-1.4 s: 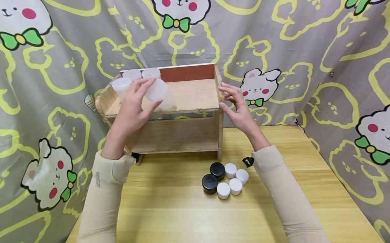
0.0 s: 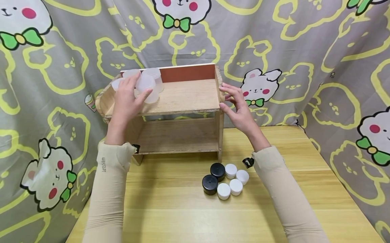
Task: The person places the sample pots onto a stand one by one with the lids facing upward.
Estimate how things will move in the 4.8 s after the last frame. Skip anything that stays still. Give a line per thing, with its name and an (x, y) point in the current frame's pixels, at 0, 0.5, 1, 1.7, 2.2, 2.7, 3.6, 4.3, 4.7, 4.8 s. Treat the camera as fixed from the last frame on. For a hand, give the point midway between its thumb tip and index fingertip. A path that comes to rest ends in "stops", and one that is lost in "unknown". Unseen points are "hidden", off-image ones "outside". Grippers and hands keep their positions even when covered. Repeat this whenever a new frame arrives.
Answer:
black lidded pot: (210, 184) (210, 184) (210, 184) (210, 184) (210, 184) (210, 184) (210, 185) (208, 177) (204, 159) (204, 155)
left hand: (145, 80) (145, 79) (144, 79) (139, 76) (178, 115) (209, 165) (216, 187) (213, 175) (210, 157) (209, 154)

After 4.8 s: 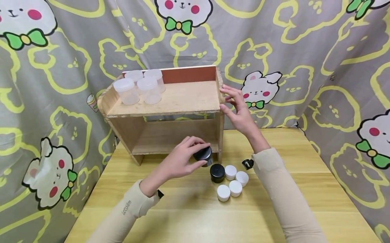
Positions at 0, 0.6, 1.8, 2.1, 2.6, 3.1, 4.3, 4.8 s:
black lidded pot: (204, 155) (193, 120) (178, 78) (180, 81) (177, 81) stops
left hand: (209, 155) (197, 117) (181, 70) (182, 72) (178, 73) (178, 73) (184, 78) (199, 121)

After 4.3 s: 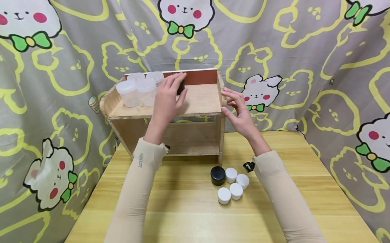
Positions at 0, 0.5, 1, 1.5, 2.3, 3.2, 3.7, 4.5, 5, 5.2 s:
black lidded pot: (218, 175) (218, 175) (218, 175) (218, 176) (219, 176) (217, 171) (214, 163) (205, 141) (202, 128) (198, 118)
left hand: (186, 80) (201, 123) (216, 165) (221, 175) (222, 176) (220, 170) (216, 161) (207, 140) (202, 125) (198, 115)

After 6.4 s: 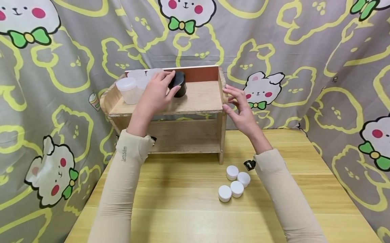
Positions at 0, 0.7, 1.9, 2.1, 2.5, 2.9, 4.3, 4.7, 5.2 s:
small white pot: (225, 194) (225, 194) (225, 194) (225, 194) (225, 194) (225, 194) (225, 188) (218, 175) (212, 160)
left hand: (177, 78) (175, 81) (174, 80) (178, 84) (209, 131) (233, 178) (228, 190) (222, 177) (216, 160)

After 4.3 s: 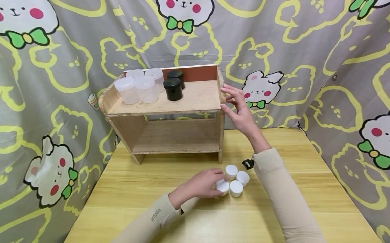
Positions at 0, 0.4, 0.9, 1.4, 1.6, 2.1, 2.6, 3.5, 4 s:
small white pot: (223, 188) (217, 174) (210, 159) (205, 140) (203, 135) (197, 119) (190, 93) (194, 77) (192, 81)
left hand: (226, 189) (221, 176) (215, 160) (208, 138) (206, 133) (199, 114) (193, 88) (198, 72) (196, 75)

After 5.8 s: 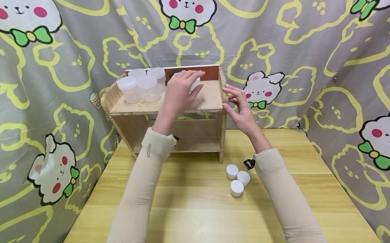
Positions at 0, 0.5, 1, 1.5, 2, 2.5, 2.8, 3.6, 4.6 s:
small white pot: (237, 188) (237, 188) (237, 188) (237, 188) (236, 189) (235, 190) (235, 189) (227, 163) (203, 110)
left hand: (204, 78) (219, 137) (229, 173) (239, 191) (239, 193) (239, 194) (238, 193) (230, 166) (205, 108)

